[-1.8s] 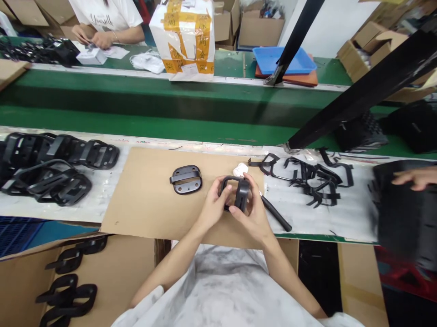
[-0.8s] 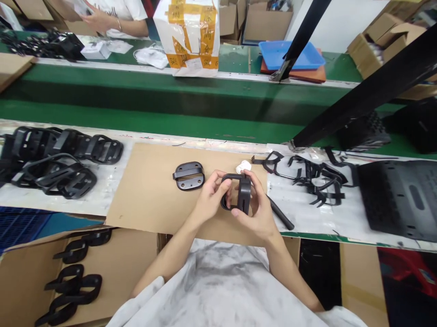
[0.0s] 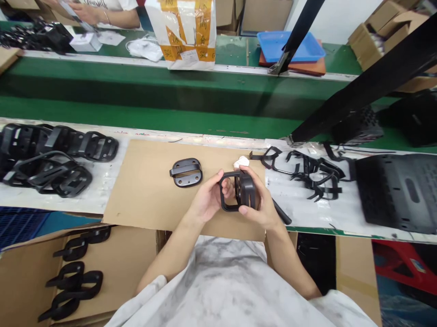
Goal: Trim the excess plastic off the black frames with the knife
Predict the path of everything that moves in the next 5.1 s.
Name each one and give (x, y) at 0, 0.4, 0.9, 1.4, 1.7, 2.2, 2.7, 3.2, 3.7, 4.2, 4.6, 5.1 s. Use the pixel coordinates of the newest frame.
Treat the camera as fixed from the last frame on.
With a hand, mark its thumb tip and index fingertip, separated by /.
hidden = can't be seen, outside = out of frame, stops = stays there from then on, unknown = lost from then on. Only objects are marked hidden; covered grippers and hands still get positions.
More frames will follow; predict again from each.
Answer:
black plastic frame with handle: (239, 191) (247, 179) (236, 183) (231, 167) (229, 167) (229, 166) (230, 166) (223, 174) (231, 175) (228, 162) stops
hammer with white-wrapped head: (274, 203) (274, 203) (274, 203) (260, 187) (248, 197) (250, 196) (257, 193) (274, 187) (255, 190) (254, 186) (249, 188) (245, 189)
left hand: (225, 169)/(225, 188) (227, 177)/(229, 193) (222, 168)/(227, 182) (222, 155)/(217, 170) (220, 156)/(214, 169) (220, 157)/(215, 171) (219, 157)/(215, 170) (202, 141)/(201, 169) (216, 163)/(220, 165) (223, 155)/(215, 167) stops
right hand: (240, 206)/(241, 166) (248, 191)/(254, 153) (229, 202)/(243, 158) (257, 186)/(255, 182) (249, 192)/(243, 197) (247, 194)/(242, 190) (250, 191)/(246, 198) (256, 193)/(264, 191) (240, 188)/(244, 195) (252, 180)/(247, 181) (246, 182)/(241, 187) (247, 182)/(241, 190)

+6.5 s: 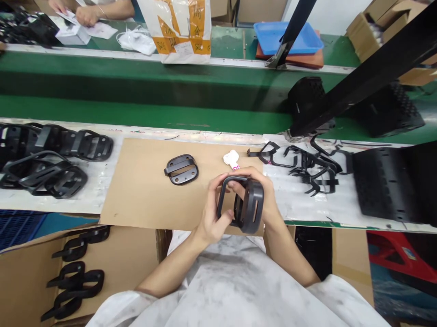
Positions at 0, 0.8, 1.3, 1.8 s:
black plastic frame with handle: (242, 203) (243, 198) (237, 193) (249, 194)
left hand: (233, 210)/(224, 175) (233, 190)/(238, 175) (233, 175)/(231, 180) (221, 173)/(230, 165)
right hand: (229, 182)/(229, 175) (240, 178)/(239, 171) (239, 174)/(234, 166) (250, 169)/(246, 164)

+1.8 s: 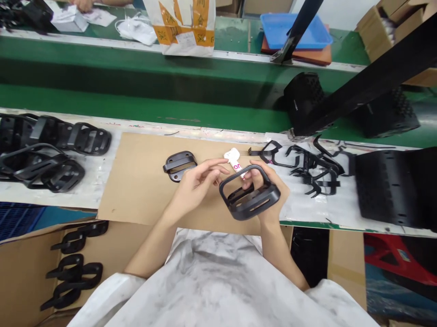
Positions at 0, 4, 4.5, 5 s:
black plastic frame with handle: (250, 193) outside outside outside
left hand: (222, 172)/(231, 164) outside outside (105, 199)/(108, 194)

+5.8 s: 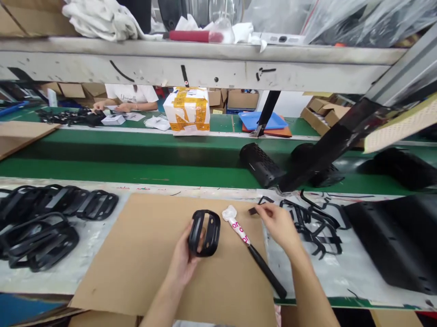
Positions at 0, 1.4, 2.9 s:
black plastic frame with handle: (204, 233) (224, 248) (243, 240)
curved black plastic strip: (259, 210) (216, 226) (231, 223)
left hand: (200, 225)/(201, 225) (218, 230)/(219, 231) (219, 236)/(226, 249)
right hand: (255, 204)/(255, 213) (232, 261)/(237, 225) (240, 249)/(242, 212)

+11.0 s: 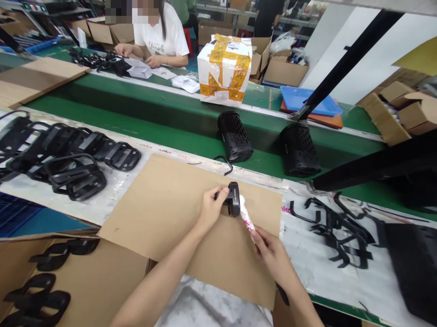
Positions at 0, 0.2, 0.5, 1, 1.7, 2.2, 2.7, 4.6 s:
black plastic frame with handle: (232, 199) (226, 205) (228, 218) (245, 211) (238, 195) (236, 198) (241, 198) (251, 252)
hammer with white-wrapped head: (255, 236) (278, 232) (263, 244) (268, 233) (273, 226) (256, 235) (269, 226) (267, 224)
left hand: (228, 187)/(219, 200) (217, 182)/(208, 200) (221, 185)/(213, 205) (240, 211)/(232, 218) (233, 188)/(225, 199) (233, 188)/(224, 199) (223, 174)/(220, 193) (230, 245)/(233, 245)
right hand: (253, 230)/(248, 238) (264, 232)/(264, 228) (247, 240)/(247, 232) (258, 219)/(255, 219) (263, 218)/(257, 221) (251, 226)/(244, 230) (262, 220)/(261, 206) (242, 222)/(237, 213)

